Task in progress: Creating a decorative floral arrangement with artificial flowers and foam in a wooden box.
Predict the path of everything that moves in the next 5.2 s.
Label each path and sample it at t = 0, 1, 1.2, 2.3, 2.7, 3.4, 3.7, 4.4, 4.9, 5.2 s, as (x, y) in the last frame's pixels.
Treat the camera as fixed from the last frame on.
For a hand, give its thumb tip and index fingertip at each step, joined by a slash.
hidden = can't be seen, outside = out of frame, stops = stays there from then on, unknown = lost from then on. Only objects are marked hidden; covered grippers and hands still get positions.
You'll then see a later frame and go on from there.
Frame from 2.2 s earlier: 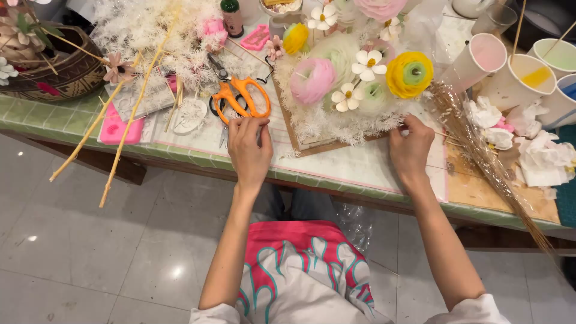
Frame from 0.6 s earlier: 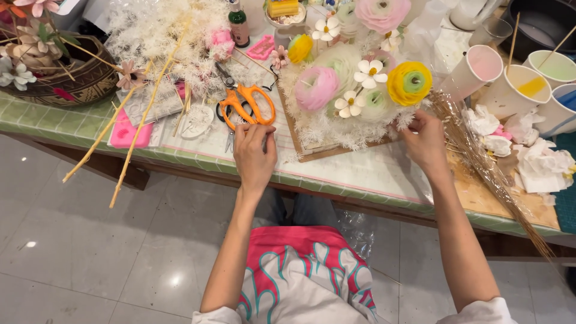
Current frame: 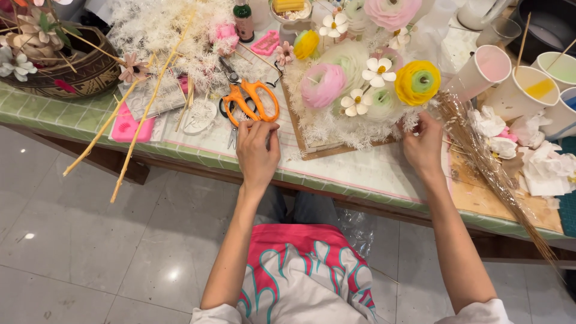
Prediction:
orange-handled scissors: (247, 97) (247, 97) (247, 97) (247, 97) (247, 97) (247, 97) (247, 97) (236, 105) (245, 91) (252, 92)
fluffy white branch with long yellow stem: (178, 41) (178, 41) (178, 41) (178, 41) (178, 41) (178, 41) (178, 41) (180, 16) (190, 26) (179, 21)
left hand: (274, 133)/(276, 127) (273, 132)/(275, 126) (284, 138)/(284, 130) (347, 175)/(348, 162) (349, 161)/(354, 146) (176, 111)/(178, 103) (131, 46)/(140, 40) (183, 14)/outside (186, 15)/(195, 1) (203, 47)/(217, 34)
right hand: (401, 125)/(401, 114) (406, 125)/(410, 113) (402, 125)/(408, 111) (414, 120)/(413, 113) (378, 156)/(371, 147) (350, 154)/(344, 147) (272, 182)/(261, 167) (232, 117)/(241, 82) (231, 92)/(244, 78) (237, 93)/(245, 84)

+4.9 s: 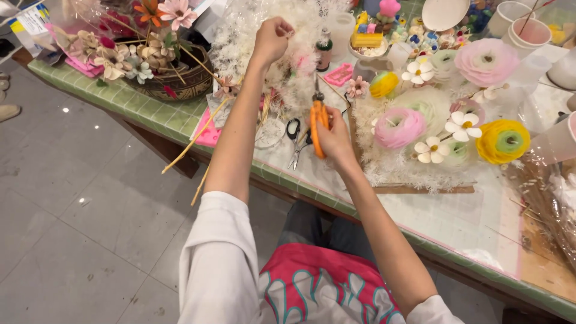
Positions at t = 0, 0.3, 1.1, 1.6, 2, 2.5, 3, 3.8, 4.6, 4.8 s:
orange-handled scissors: (319, 119) (325, 121) (317, 134) (315, 134) (307, 132) (312, 127) (317, 139) stops
fluffy white branch with long yellow stem: (281, 52) (276, 48) (264, 46) (267, 46) (269, 45) (283, 71) stops
small white fluffy tuft: hidden hidden hidden hidden hidden (326, 73) (408, 148) (426, 181) (417, 179) (400, 175)
left hand: (281, 43)/(291, 32) (290, 73)/(306, 64) (287, 86)/(283, 65) (287, 88)/(287, 68) (306, 82)/(304, 73) (337, 76)/(330, 73) (397, 168)/(401, 153) (410, 192)/(421, 183) (404, 191)/(413, 181) (366, 177)/(373, 170)
right hand: (308, 118)/(322, 107) (314, 121)/(321, 112) (303, 130)/(307, 122) (303, 131)/(306, 123) (303, 131)/(315, 116) (298, 135)/(316, 111) (336, 226)/(336, 221) (417, 194)/(421, 190) (418, 194)/(419, 188) (416, 190)/(421, 183)

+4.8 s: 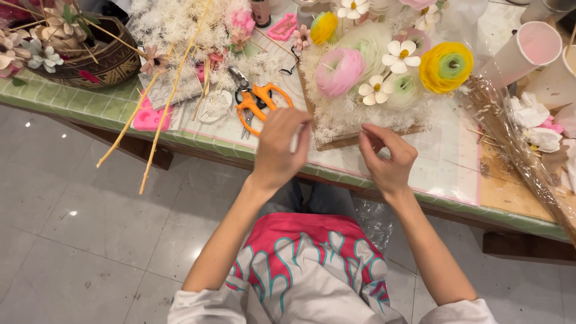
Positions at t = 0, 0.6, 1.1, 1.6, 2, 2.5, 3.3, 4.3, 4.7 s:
small white fluffy tuft: (347, 121) (338, 123) (338, 112) stops
left hand: (308, 131)/(311, 122) (330, 132)/(330, 124) (333, 116)/(327, 113) (339, 117)/(340, 111) (327, 125)/(325, 125) (402, 150)/(412, 131) (410, 131)/(416, 107) (407, 132)/(413, 106) (393, 150)/(400, 139)
right hand: (365, 133)/(367, 125) (348, 127)/(348, 122) (345, 126)/(349, 120) (351, 133)/(358, 119) (428, 128)/(439, 118) (426, 108)/(423, 99) (424, 97)/(431, 87) (424, 101)/(425, 98) (450, 108)/(450, 94)

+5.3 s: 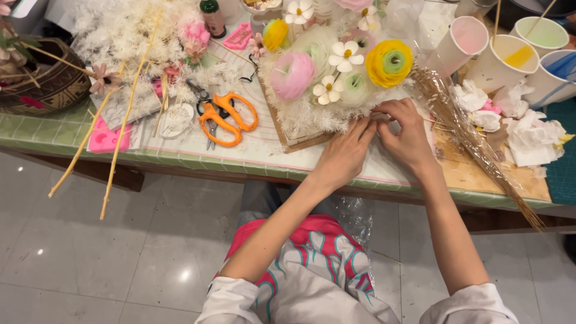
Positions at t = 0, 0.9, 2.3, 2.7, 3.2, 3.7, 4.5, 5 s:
orange-handled scissors: (223, 114) (223, 114) (223, 114) (210, 115) (231, 108) (222, 128) (219, 128) (216, 126)
fluffy white sprig: (219, 76) (219, 76) (219, 76) (201, 75) (187, 79) (192, 78) (195, 78) (190, 80)
left hand: (358, 149)/(371, 122) (295, 165)/(297, 156) (172, 115)/(165, 115) (154, 110)/(157, 111) (150, 110)/(152, 109) (159, 113)/(160, 112) (166, 110)/(167, 110) (159, 109)/(158, 109)
right hand: (382, 122)/(376, 111) (384, 134)/(382, 127) (254, 172)/(251, 166) (210, 134)/(202, 100) (216, 122)/(215, 104) (200, 132)/(205, 118) (202, 132)/(205, 121) (201, 124)/(207, 122)

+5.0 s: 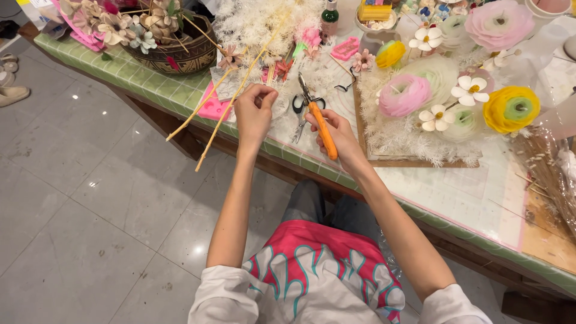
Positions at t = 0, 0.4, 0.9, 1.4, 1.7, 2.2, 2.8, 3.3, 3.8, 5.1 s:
orange-handled scissors: (320, 122) (334, 132) (338, 134) (338, 126) (330, 137) (322, 125) (321, 120) (347, 122) stops
fluffy white sprig: (301, 76) (275, 75) (292, 66) (299, 69) (284, 49) (286, 52) (281, 75) (302, 83) stops
small white fluffy tuft: hidden hidden hidden hidden hidden hidden hidden (334, 94) (455, 178) (498, 151)
left hand: (273, 92)/(272, 92) (302, 90)/(304, 89) (313, 79)/(311, 77) (308, 81)/(308, 80) (290, 67)/(294, 64) (292, 71)/(292, 67) (315, 74)/(318, 66) (319, 95)/(316, 89) (383, 170)/(388, 149) (367, 162)/(371, 159)
right hand: (309, 116)/(310, 117) (340, 110)/(321, 125) (337, 119)/(322, 127) (328, 116)/(328, 113) (320, 129)/(318, 128) (311, 119)/(310, 121) (312, 119)/(327, 110) (321, 123)/(332, 101) (419, 186)/(423, 171) (465, 156)/(467, 154)

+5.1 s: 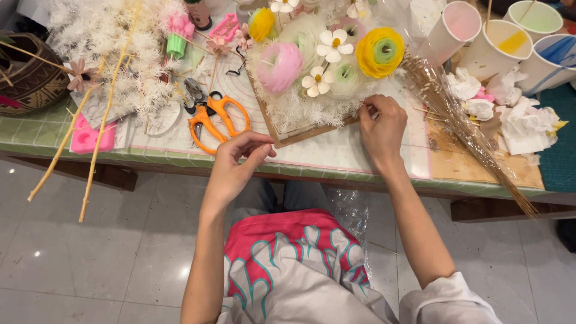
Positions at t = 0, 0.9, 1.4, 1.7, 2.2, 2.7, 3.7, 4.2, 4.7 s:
wooden box with flower arrangement: (311, 77) (311, 77) (311, 77) (326, 68) (326, 72) (324, 77) (324, 77) (324, 77) (321, 74)
left hand: (268, 147)/(273, 143) (278, 146)/(281, 142) (276, 133)/(274, 125) (291, 143)/(285, 126) (303, 151)/(303, 137) (339, 146)/(348, 116) (343, 140)/(349, 119) (349, 146)/(354, 127) (238, 69)/(233, 45)
right hand: (364, 106)/(365, 103) (362, 123)/(366, 115) (377, 108)/(378, 104) (381, 122)/(386, 106) (363, 122)/(364, 114) (362, 125)/(355, 108) (385, 100)/(384, 74) (405, 113)/(410, 92) (344, 128)/(381, 96)

